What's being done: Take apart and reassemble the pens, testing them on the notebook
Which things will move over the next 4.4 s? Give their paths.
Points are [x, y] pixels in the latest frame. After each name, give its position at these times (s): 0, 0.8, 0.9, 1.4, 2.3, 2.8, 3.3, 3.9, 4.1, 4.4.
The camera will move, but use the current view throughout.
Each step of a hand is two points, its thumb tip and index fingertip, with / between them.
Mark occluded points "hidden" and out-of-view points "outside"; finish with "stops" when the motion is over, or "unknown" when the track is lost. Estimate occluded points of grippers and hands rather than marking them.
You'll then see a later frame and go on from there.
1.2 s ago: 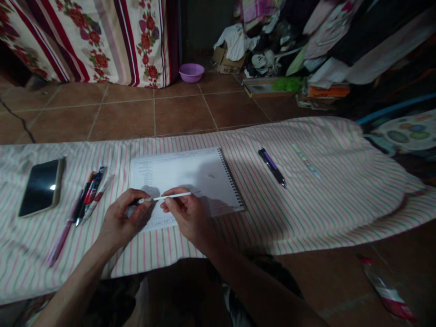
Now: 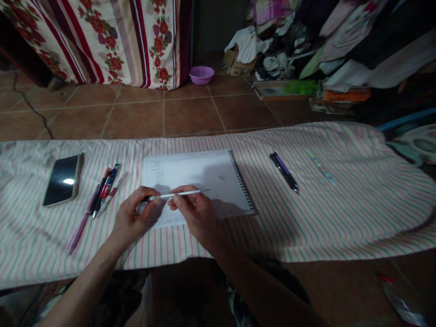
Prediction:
white ink refill: [181, 193] [179, 195] [179, 194] [179, 194] [179, 194] [181, 193] [174, 199] [172, 194] [169, 192] [165, 197]
small metal pen spring: [206, 190] [205, 192] [203, 191] [204, 192] [204, 190] [205, 188] [196, 195] hidden hidden hidden
right hand: [173, 197]/[172, 193] [173, 198]/[171, 195] [173, 197]/[171, 194] [173, 197]/[170, 194] [173, 197]/[170, 195] [174, 197]/[172, 194] [168, 203]/[167, 201] [167, 200]/[173, 184] [177, 191]/[178, 183] [174, 195]/[170, 198]

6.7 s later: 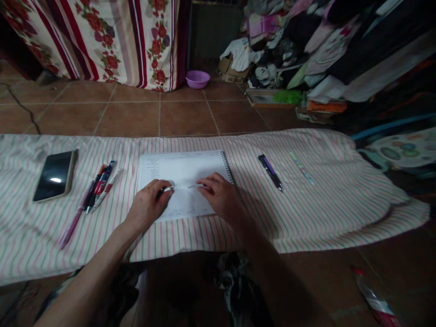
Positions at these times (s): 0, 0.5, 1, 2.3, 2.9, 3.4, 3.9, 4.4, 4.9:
small metal pen spring: [191, 186] hidden hidden [177, 188] hidden hidden hidden hidden [173, 185]
right hand: [200, 188]/[196, 184] [193, 187]/[190, 188] [184, 185]/[181, 184] [178, 188]/[177, 190] [180, 187]/[179, 181] [183, 180]/[180, 178] [176, 181]/[174, 177] [177, 188]/[174, 179] [179, 187]/[173, 185]

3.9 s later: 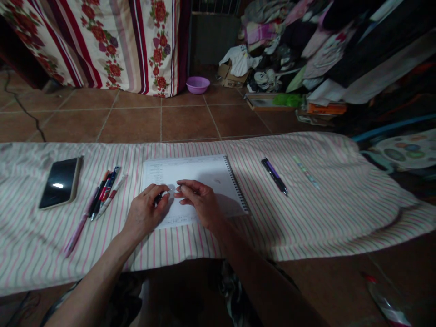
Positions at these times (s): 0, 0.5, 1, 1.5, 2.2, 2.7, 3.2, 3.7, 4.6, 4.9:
small silver pen tip cone: [218, 182] [218, 182] [218, 182] [218, 182] [218, 182] [218, 182] [218, 182] hidden hidden [197, 180]
left hand: [168, 195]/[170, 192] [167, 195]/[169, 192] [170, 199]/[172, 196] [171, 200]/[173, 196] [173, 201]/[172, 196] [174, 202]/[172, 198] [175, 202]/[173, 198] stops
right hand: [181, 187]/[178, 183] [181, 193]/[179, 184] [184, 192]/[177, 191] [182, 193]/[176, 193] [181, 196]/[175, 188] [180, 197]/[174, 187] [180, 197]/[175, 187] [209, 177]/[206, 172] [213, 181]/[211, 179] [199, 184]/[196, 181]

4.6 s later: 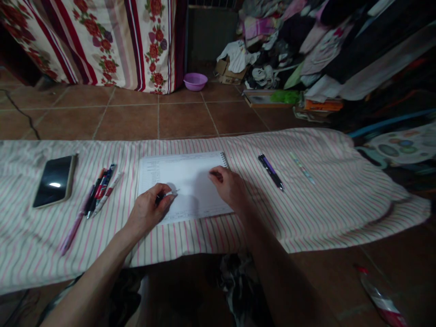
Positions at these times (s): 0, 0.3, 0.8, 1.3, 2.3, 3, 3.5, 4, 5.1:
small silver pen tip cone: hidden [194, 177] [182, 184] [179, 189] [179, 190] [178, 193] [178, 191] stops
right hand: [210, 177]/[208, 175] [195, 181]/[192, 177] [184, 186]/[182, 184] [181, 189]/[179, 186] [180, 190]/[177, 187] [180, 194]/[176, 192] [179, 193]/[182, 200] [181, 191]/[177, 187] [180, 190]/[176, 185]

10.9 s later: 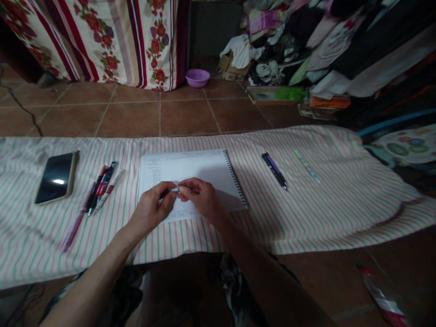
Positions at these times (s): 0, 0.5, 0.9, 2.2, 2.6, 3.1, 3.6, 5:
black pen barrel: [164, 193] [165, 195] [166, 194] [170, 189] [172, 188] [177, 182] [182, 178] [187, 186]
left hand: [174, 194]/[176, 189] [175, 193]/[179, 190] [175, 195]/[178, 189] [172, 192]/[176, 185] [171, 191]/[176, 184] [178, 187]/[180, 178] [167, 187]/[175, 179] [180, 210]/[180, 197]
right hand: [179, 188]/[179, 187] [181, 187]/[181, 190] [180, 187]/[181, 191] [178, 183]/[178, 183] [176, 183]/[179, 183] [183, 177]/[185, 176] [198, 168]/[200, 168] [197, 168]/[196, 167]

